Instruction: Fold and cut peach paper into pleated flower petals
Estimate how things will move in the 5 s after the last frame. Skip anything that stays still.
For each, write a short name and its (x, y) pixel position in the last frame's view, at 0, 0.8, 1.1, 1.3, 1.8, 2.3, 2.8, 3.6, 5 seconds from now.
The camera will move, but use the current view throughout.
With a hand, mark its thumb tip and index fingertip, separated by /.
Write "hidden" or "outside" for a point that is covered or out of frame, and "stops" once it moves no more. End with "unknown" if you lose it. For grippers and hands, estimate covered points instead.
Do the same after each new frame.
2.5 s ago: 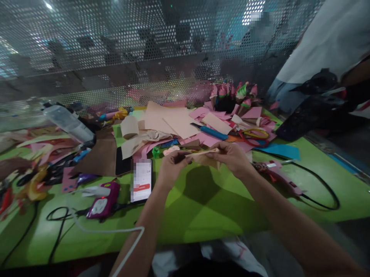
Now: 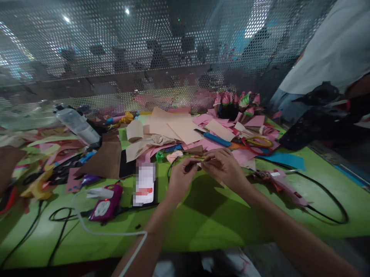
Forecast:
left hand: (198, 166)/(202, 163) (201, 166)/(204, 158) (200, 159)/(201, 158) (201, 160)/(201, 158) (205, 164)/(201, 159) (201, 164)/(200, 161) (194, 161)/(193, 158) (196, 163)/(194, 160) (194, 162)/(195, 163)
right hand: (203, 165)/(204, 163) (208, 159)/(204, 161) (206, 159)/(204, 160) (206, 160)/(203, 161) (207, 159)/(206, 161) (207, 160)/(203, 161) (208, 160)/(206, 154) (211, 159)/(213, 159) (209, 161)/(211, 161)

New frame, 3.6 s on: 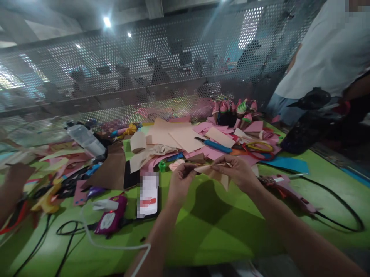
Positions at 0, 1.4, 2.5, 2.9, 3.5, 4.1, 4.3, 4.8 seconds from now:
left hand: (197, 171)/(196, 168) (196, 170)/(197, 171) (199, 172)/(202, 172) (198, 171)/(201, 172) (198, 173)/(202, 173) (198, 174)/(201, 175) (197, 175)/(200, 176) (196, 176)/(199, 169)

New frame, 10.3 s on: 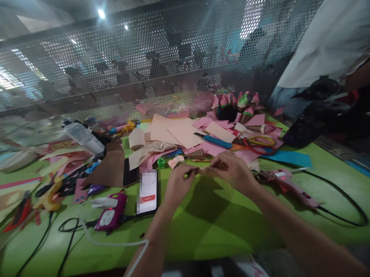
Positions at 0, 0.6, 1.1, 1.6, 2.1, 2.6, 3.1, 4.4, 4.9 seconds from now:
folded peach paper piece: (211, 173) (211, 175) (209, 174) (210, 173) (211, 176) (209, 177) (208, 176) (203, 164) (207, 171)
left hand: (194, 171)/(200, 170) (195, 171)/(199, 173) (195, 170)/(198, 172) (196, 170)/(198, 171) (198, 172)/(202, 173) (201, 173)/(203, 174) (198, 168)/(201, 171) (194, 168)/(198, 160) (197, 171)/(204, 163)
right hand: (210, 167)/(213, 170) (206, 168)/(207, 168) (207, 167)/(209, 167) (210, 166)/(213, 166) (209, 168)/(209, 165) (205, 172)/(210, 174) (207, 166)/(204, 162) (205, 166)/(203, 163) (206, 165)/(205, 168)

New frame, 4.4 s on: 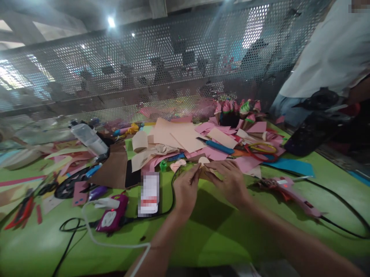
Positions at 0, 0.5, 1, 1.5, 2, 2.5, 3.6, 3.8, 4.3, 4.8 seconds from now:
folded peach paper piece: (205, 168) (209, 176) (209, 180) (206, 180) (207, 181) (206, 169) (205, 173) (206, 173) (200, 172) (196, 172)
left hand: (197, 172)/(200, 164) (199, 175)/(206, 167) (199, 174)/(206, 169) (202, 175)/(205, 173) (202, 174)/(205, 173) (197, 171)/(201, 165) (201, 173)/(204, 168) (203, 172)/(204, 169) (190, 164)/(187, 165) (189, 164)/(184, 166)
right hand: (208, 170)/(206, 168) (209, 170)/(208, 172) (208, 170)/(208, 171) (208, 172)/(206, 174) (208, 172)/(207, 173) (207, 171)/(207, 170) (208, 171)/(205, 170) (209, 170)/(207, 170) (216, 163)/(213, 163) (212, 172)/(208, 169)

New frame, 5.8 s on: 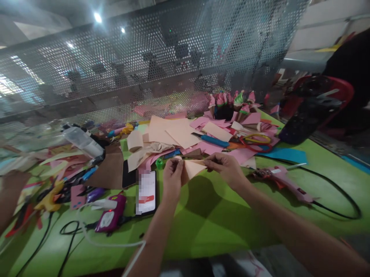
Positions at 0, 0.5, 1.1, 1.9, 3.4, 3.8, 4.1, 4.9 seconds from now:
folded peach paper piece: (191, 168) (194, 170) (195, 170) (196, 171) (195, 178) (195, 171) (208, 173) (203, 165)
left hand: (182, 160)/(181, 163) (189, 164)/(188, 165) (191, 163)/(189, 165) (189, 164)/(190, 166) (191, 167)/(192, 168) (188, 164)/(188, 164) (200, 171)/(199, 173) (196, 167)/(193, 169)
right hand: (202, 161)/(205, 166) (198, 170)/(196, 165) (200, 167)/(201, 167) (200, 167)/(201, 169) (204, 163)/(207, 166) (203, 160)/(205, 160) (203, 162)/(206, 165) (202, 165)/(202, 164)

